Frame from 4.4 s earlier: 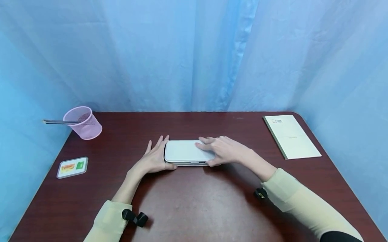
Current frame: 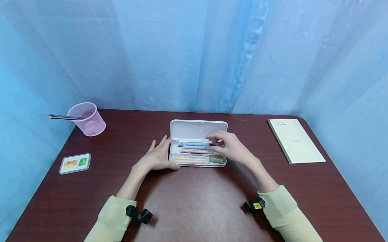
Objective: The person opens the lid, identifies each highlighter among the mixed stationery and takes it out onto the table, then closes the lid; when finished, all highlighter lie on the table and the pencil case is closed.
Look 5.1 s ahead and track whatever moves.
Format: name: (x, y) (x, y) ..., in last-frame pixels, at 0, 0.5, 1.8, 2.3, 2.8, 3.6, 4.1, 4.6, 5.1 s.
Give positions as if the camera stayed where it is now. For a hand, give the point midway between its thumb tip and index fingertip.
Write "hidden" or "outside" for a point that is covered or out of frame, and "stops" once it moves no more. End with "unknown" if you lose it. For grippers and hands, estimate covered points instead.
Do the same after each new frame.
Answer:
light blue highlighter: (196, 147) (197, 147) (199, 147) (225, 144) (244, 143) (247, 143) stops
right hand: (211, 143) (209, 149) (211, 148) (235, 144) (254, 143) stops

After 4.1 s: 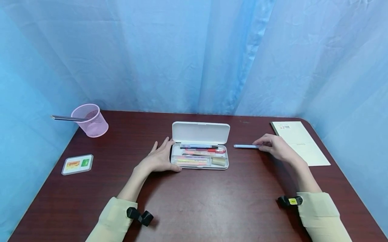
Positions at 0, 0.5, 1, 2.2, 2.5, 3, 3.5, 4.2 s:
right hand: (259, 146) (259, 146) (259, 146) (245, 137) (224, 144) (208, 151) (207, 153) (207, 154)

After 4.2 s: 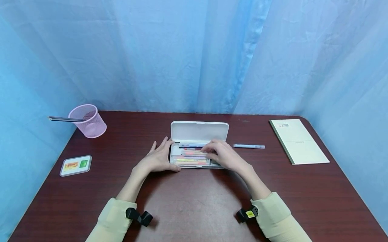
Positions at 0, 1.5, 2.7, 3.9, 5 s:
peach orange highlighter: (198, 153) (214, 149) (247, 153) (248, 153) (250, 152)
right hand: (206, 153) (223, 150) (255, 152) (255, 152) (249, 146)

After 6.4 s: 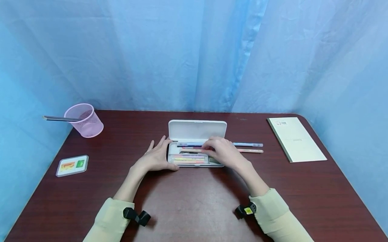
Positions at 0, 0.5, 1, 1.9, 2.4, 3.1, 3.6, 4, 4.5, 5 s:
peach pink highlighter: (195, 150) (195, 150) (196, 150) (196, 150) (196, 150) (208, 150) (237, 152) (245, 154) stops
right hand: (205, 151) (205, 151) (205, 151) (206, 152) (205, 151) (219, 150) (248, 153) (256, 154) stops

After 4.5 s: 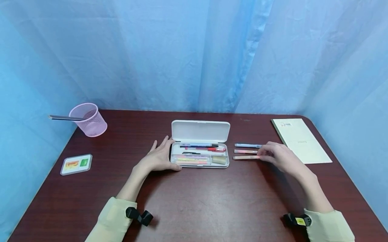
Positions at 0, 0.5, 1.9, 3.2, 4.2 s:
right hand: (260, 157) (262, 158) (262, 159) (226, 146) (204, 144)

